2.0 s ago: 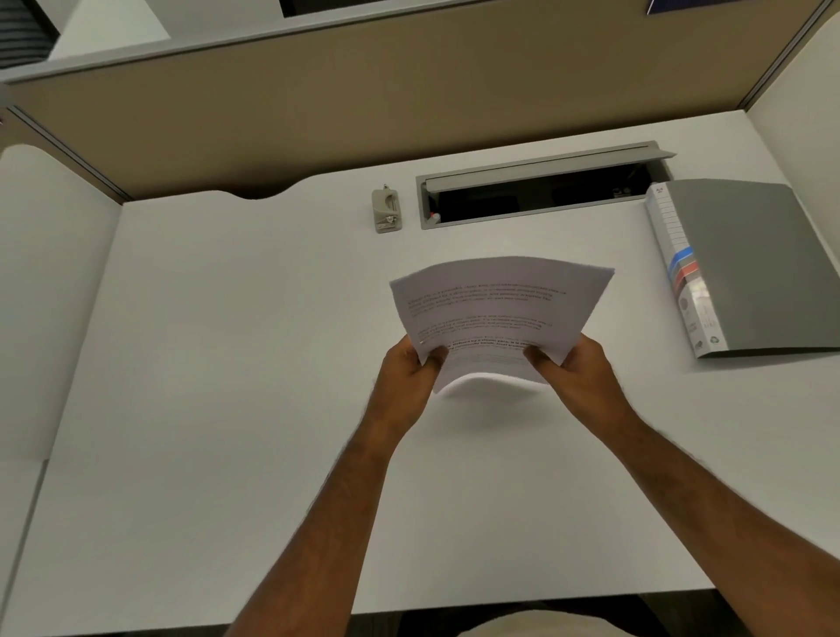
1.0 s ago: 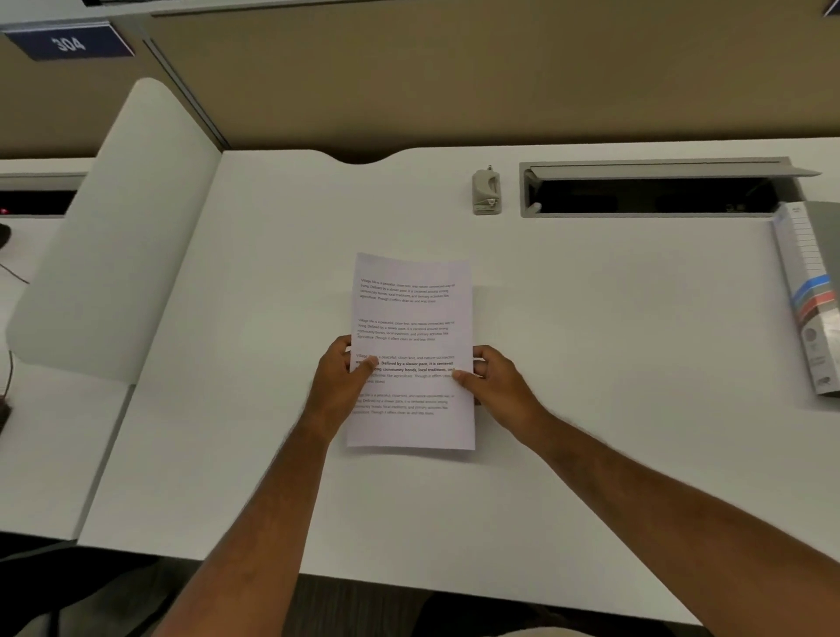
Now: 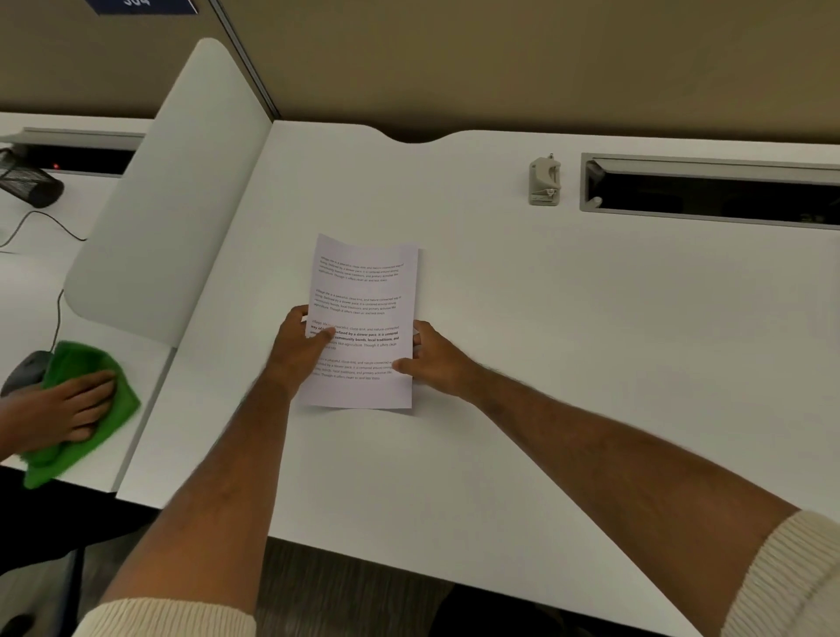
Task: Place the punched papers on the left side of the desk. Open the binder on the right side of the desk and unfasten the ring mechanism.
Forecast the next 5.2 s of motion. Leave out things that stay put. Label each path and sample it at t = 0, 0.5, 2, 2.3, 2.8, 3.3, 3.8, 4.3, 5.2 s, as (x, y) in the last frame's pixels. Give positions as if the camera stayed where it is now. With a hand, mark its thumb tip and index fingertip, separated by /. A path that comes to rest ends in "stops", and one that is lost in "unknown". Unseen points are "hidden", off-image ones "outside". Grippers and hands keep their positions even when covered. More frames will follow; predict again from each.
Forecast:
grey ring binder: outside outside outside outside outside outside outside (839, 369) (699, 371)
left hand: (332, 330)/(318, 313) (331, 338)/(297, 314) (680, 396)/(661, 341) (744, 412)/(730, 356) (754, 423)/(746, 371) (747, 416)/(733, 365) (744, 393)/(718, 345) (746, 286)/(714, 280) (532, 328)/(536, 292)
right hand: (401, 370)/(407, 336) (416, 370)/(432, 331) (790, 447)/(825, 410) outside outside outside outside (784, 457)/(790, 448) (648, 460)/(663, 451)

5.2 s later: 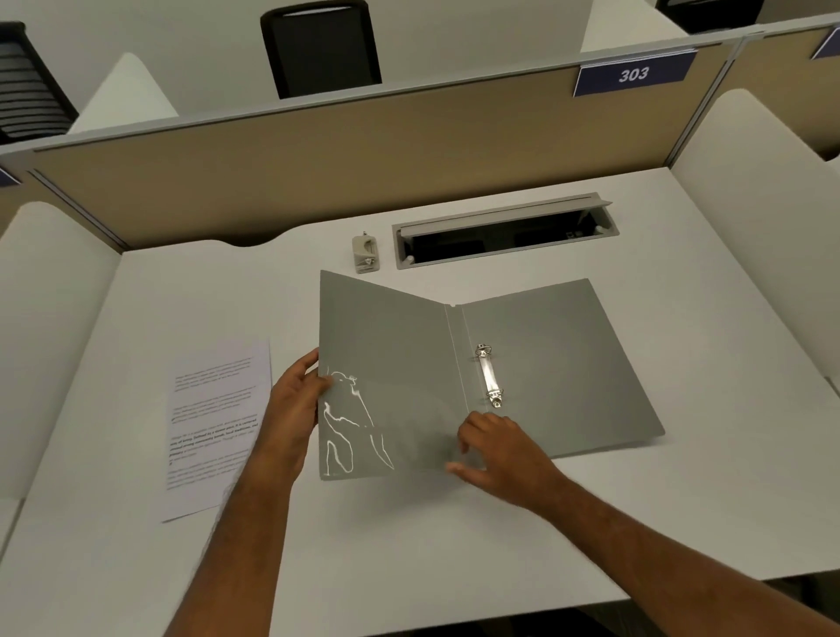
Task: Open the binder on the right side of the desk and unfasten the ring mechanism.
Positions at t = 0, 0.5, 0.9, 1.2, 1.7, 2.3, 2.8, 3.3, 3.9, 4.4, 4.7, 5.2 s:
left hand: (327, 378)/(328, 348) (324, 405)/(319, 364) (413, 390)/(413, 378) (447, 367)/(445, 357) (476, 365)/(479, 349) (478, 371)/(479, 357) (477, 371)/(476, 357) (474, 371)/(474, 350) (431, 391)/(422, 358) (341, 417)/(317, 386) (275, 438)/(250, 418) (196, 472)/(160, 481)
right hand: (455, 458)/(468, 447) (503, 407)/(501, 388) (497, 409)/(493, 390) (498, 411)/(491, 394) (493, 412)/(491, 399) (498, 414)/(501, 402) (505, 413)/(508, 400) (498, 411)/(493, 393) (483, 416)/(492, 388) (423, 423)/(432, 384) (390, 437)/(403, 382) (380, 444)/(394, 390)

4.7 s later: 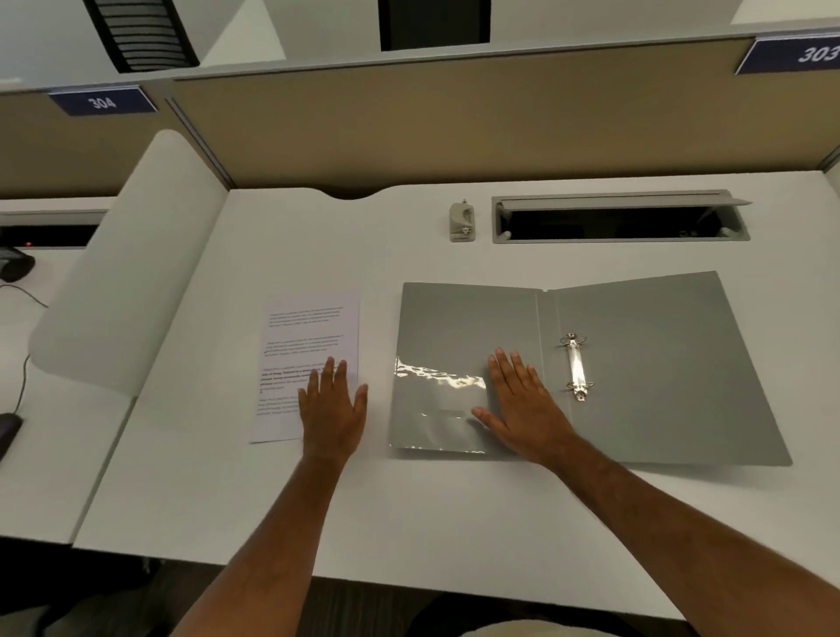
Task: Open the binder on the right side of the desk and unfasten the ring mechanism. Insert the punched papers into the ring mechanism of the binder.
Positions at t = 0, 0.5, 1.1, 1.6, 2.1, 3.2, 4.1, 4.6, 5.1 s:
stack of punched printed papers: (307, 364) (307, 364) (309, 366) (309, 366) (319, 324) (587, 343) (651, 356) (651, 350) (647, 347)
left hand: (361, 387)/(339, 364) (285, 404)/(252, 406) (293, 406)/(243, 414) (294, 407)/(273, 413) (304, 360)/(282, 362) (569, 389)/(544, 373) (576, 373)/(566, 366) (591, 376)/(587, 378) (582, 332)/(578, 335)
right hand: (477, 408)/(494, 357) (465, 413)/(482, 364) (464, 411)/(480, 365) (468, 410)/(482, 367) (484, 411)/(496, 368) (644, 354)/(630, 361) (698, 357)/(710, 348) (704, 348)/(715, 334) (701, 344)/(713, 330)

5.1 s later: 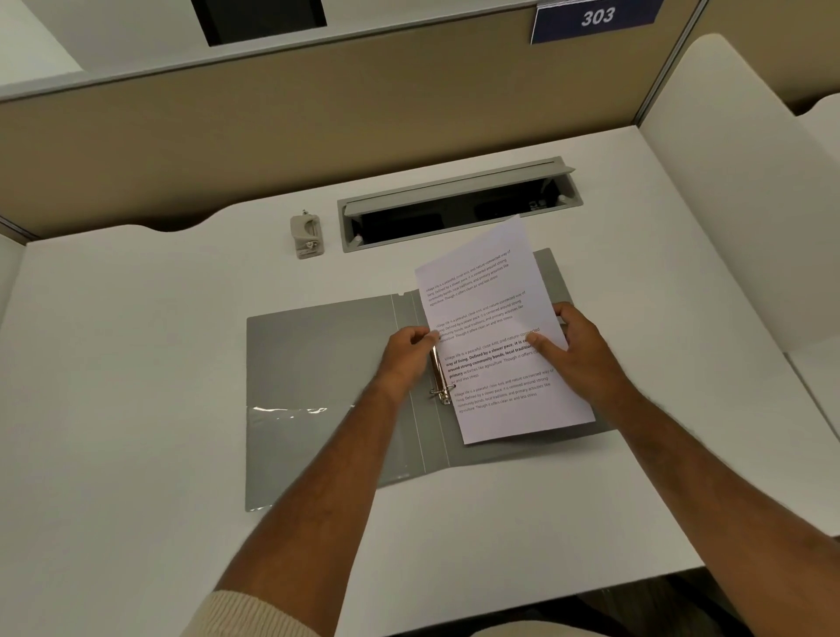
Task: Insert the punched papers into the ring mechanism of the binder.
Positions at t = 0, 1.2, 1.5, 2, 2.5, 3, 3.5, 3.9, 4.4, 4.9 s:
stack of punched printed papers: (499, 335) (500, 351) (497, 355) stops
left hand: (434, 335)/(434, 337) (427, 336)/(423, 330) (437, 380)/(415, 332) (439, 392)/(421, 335) (439, 390)/(423, 336) (443, 389)/(428, 337) (444, 390)/(427, 338) (450, 397)/(432, 342) (457, 408)/(440, 351) (458, 408)/(439, 351)
right hand: (529, 332)/(540, 314) (532, 338)/(544, 323) (515, 359)/(525, 324) (454, 392)/(448, 332) (457, 388)/(449, 334) (452, 387)/(447, 335) (459, 395)/(466, 353) (495, 422)/(519, 386) (514, 432)/(566, 390) (513, 428)/(557, 385)

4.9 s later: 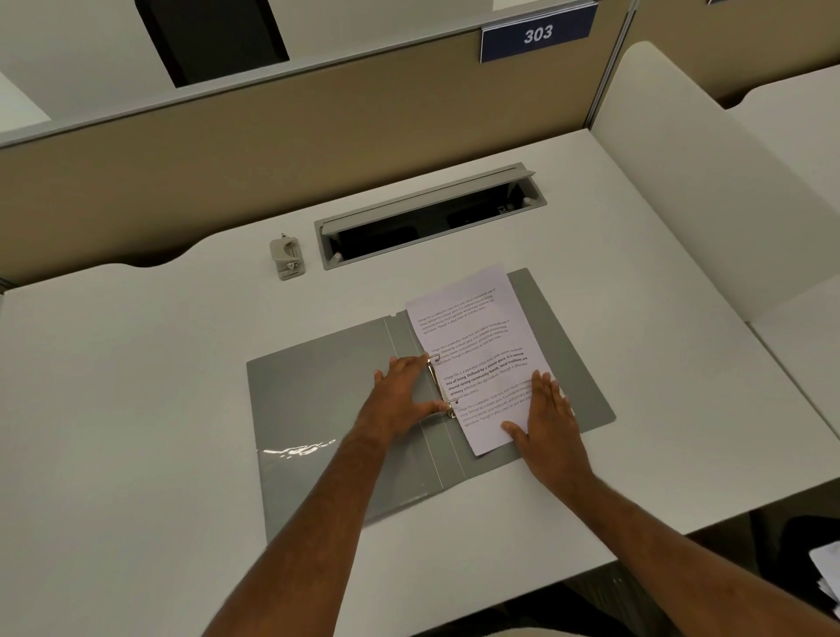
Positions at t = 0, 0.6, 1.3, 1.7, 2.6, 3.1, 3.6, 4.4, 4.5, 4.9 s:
stack of punched printed papers: (482, 357) (477, 359) (485, 360) (461, 358) (457, 364) (448, 366) (432, 383) (436, 371) (437, 368) (440, 366)
left hand: (449, 405)/(425, 353) (449, 405)/(425, 353) (459, 373)/(447, 352) (464, 358)/(462, 357) (456, 376)/(453, 386) (412, 375)/(413, 389) (334, 411)/(336, 429) (439, 383)/(445, 388) (451, 376)/(459, 381) (471, 372)/(470, 387)
right hand: (504, 420)/(540, 374) (502, 421)/(546, 374) (516, 391)/(533, 370) (471, 411)/(479, 386) (456, 421)/(480, 368) (469, 412)/(490, 364) (475, 408)/(489, 363) (462, 416)/(483, 364) stops

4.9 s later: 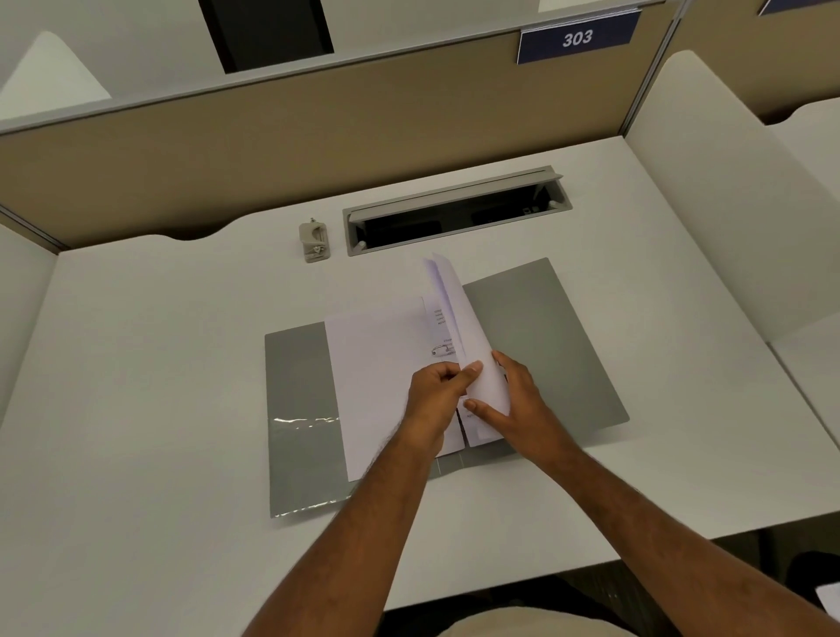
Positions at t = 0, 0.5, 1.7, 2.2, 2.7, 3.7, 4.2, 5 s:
stack of punched printed papers: (450, 357) (454, 354) (439, 375) (440, 371) (445, 358) (439, 368) (434, 377) (430, 365)
left hand: (477, 362)/(475, 377) (470, 360)/(461, 377) (353, 414)/(338, 419) (424, 380)/(425, 386) (472, 364)/(474, 372) (389, 365)/(387, 381) (342, 405)/(338, 413) (447, 371)/(445, 381)
right hand: (468, 400)/(495, 354) (481, 395)/(499, 356) (480, 397)/(500, 355) (476, 404)/(498, 358) (471, 412)/(494, 360) (488, 398)/(508, 356) (485, 397)/(507, 355) (450, 430)/(474, 373)

